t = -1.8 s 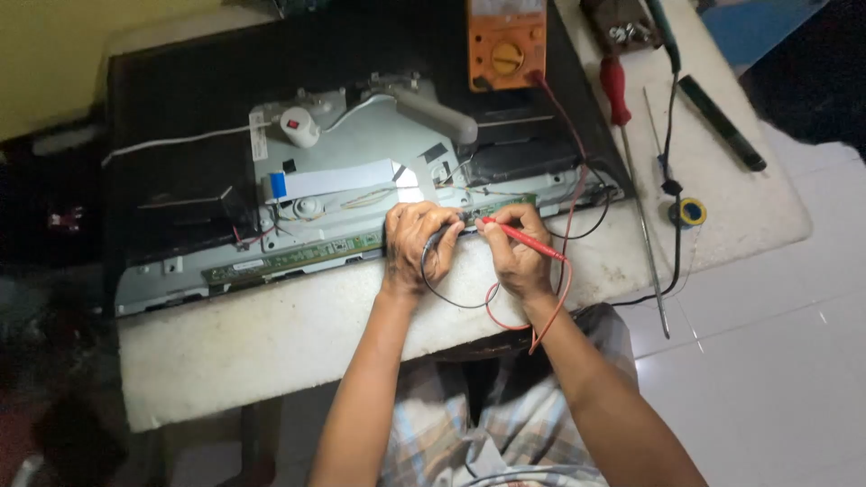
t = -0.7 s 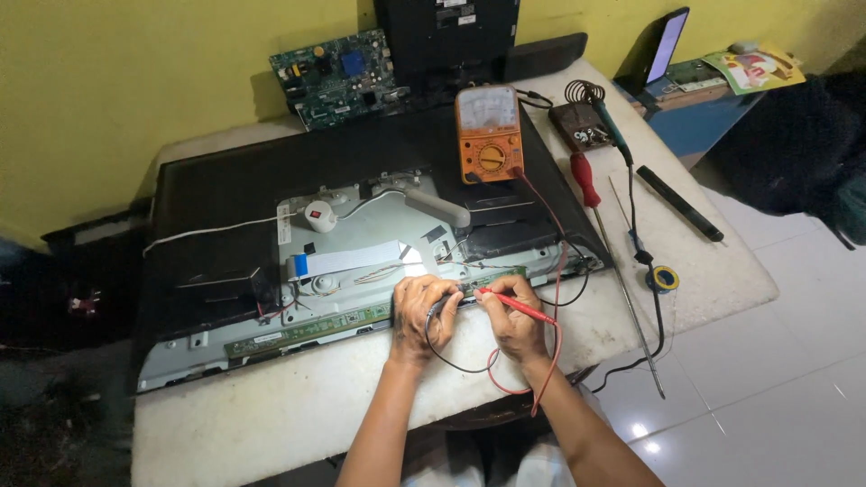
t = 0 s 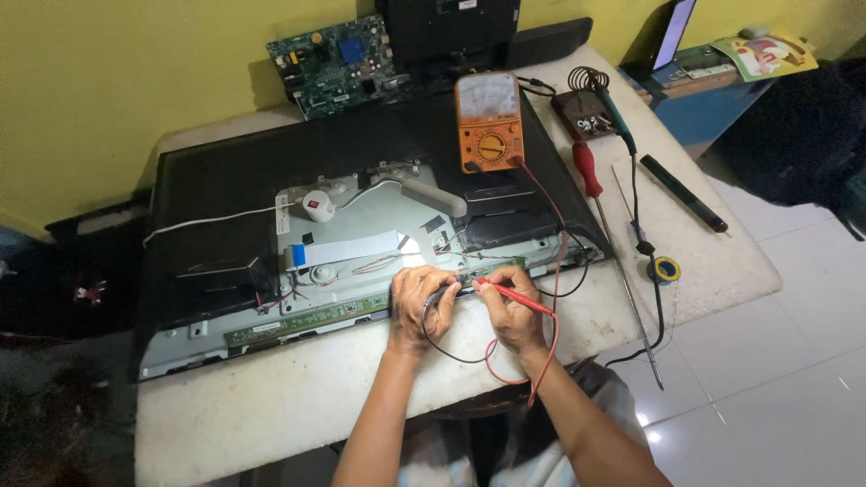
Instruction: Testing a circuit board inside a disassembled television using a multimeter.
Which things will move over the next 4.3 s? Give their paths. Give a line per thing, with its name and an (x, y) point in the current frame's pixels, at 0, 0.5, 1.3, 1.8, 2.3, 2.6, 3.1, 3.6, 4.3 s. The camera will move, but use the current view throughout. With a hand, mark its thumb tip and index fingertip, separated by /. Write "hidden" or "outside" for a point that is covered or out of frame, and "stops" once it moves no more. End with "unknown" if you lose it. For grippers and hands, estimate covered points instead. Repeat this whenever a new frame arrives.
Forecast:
black multimeter probe: (437, 294) (436, 294) (435, 296) (435, 297) (412, 289) (416, 288) (421, 285) stops
left hand: (458, 284)/(452, 284) (458, 284)/(452, 286) (459, 284)/(453, 285) (458, 286)/(451, 287) (430, 276)/(426, 279) (435, 276)/(429, 280) (441, 276)/(434, 280) stops
right hand: (487, 284)/(495, 284) (484, 284)/(494, 283) (485, 283)/(495, 283) (483, 284)/(494, 283) (481, 286)/(492, 283) (475, 288)/(486, 286) (473, 285)/(484, 284) (471, 286)/(479, 287) (470, 287)/(475, 287)

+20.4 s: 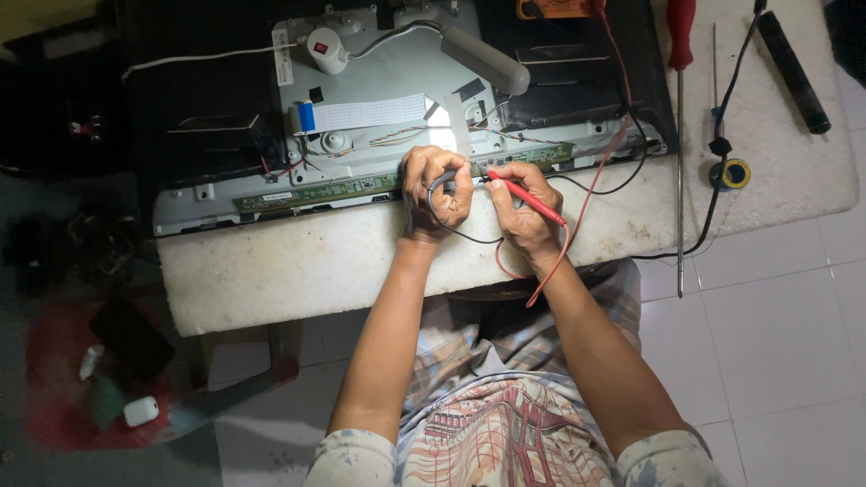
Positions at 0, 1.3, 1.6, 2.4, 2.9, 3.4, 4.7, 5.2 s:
red multimeter probe: (526, 198) (527, 196) (526, 196) (525, 196) (527, 196) (526, 196) (530, 200) (549, 203)
black multimeter probe: (447, 177) (447, 177) (444, 177) (446, 176) (446, 176) (446, 176) (446, 177) (446, 198)
left hand: (464, 162)/(459, 169) (464, 165)/(462, 170) (464, 163)/(460, 169) (464, 164)/(461, 170) (464, 164)/(460, 169) (465, 164)/(462, 170) (467, 163)/(461, 167) (462, 184)/(458, 169)
right hand: (496, 178)/(499, 172) (496, 178)/(498, 172) (496, 178)/(499, 173) (496, 178)/(499, 173) (496, 178)/(499, 173) (496, 178)/(498, 172) (498, 181)/(500, 175) (515, 178)/(522, 174)

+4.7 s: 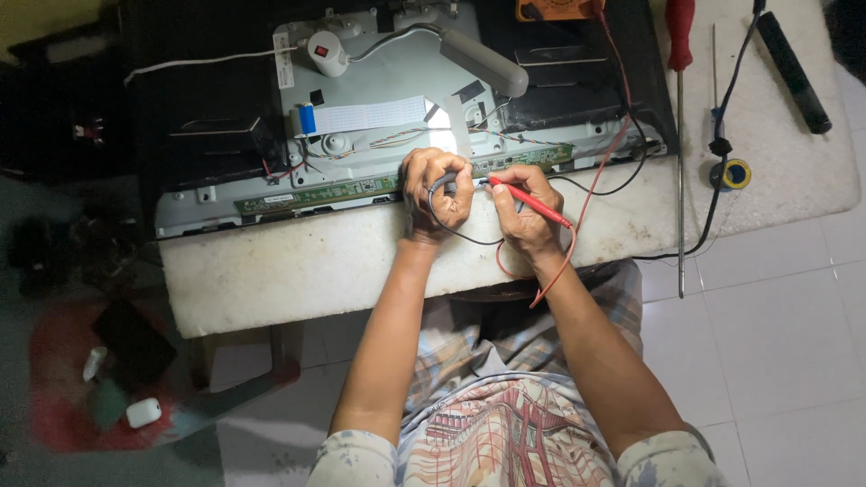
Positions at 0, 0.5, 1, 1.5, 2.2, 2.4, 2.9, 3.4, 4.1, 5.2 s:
red multimeter probe: (530, 202) (550, 204) (539, 207) (532, 205) stops
black multimeter probe: (447, 179) (447, 200) (450, 198) (453, 199) (457, 201) stops
left hand: (467, 165)/(461, 169) (463, 186)/(458, 171) (463, 189)/(462, 173) (466, 192)/(465, 178) (473, 190)/(474, 178) stops
right hand: (498, 182)/(501, 177) (515, 180)/(522, 175) (507, 186)/(519, 186) (504, 186)/(515, 187) stops

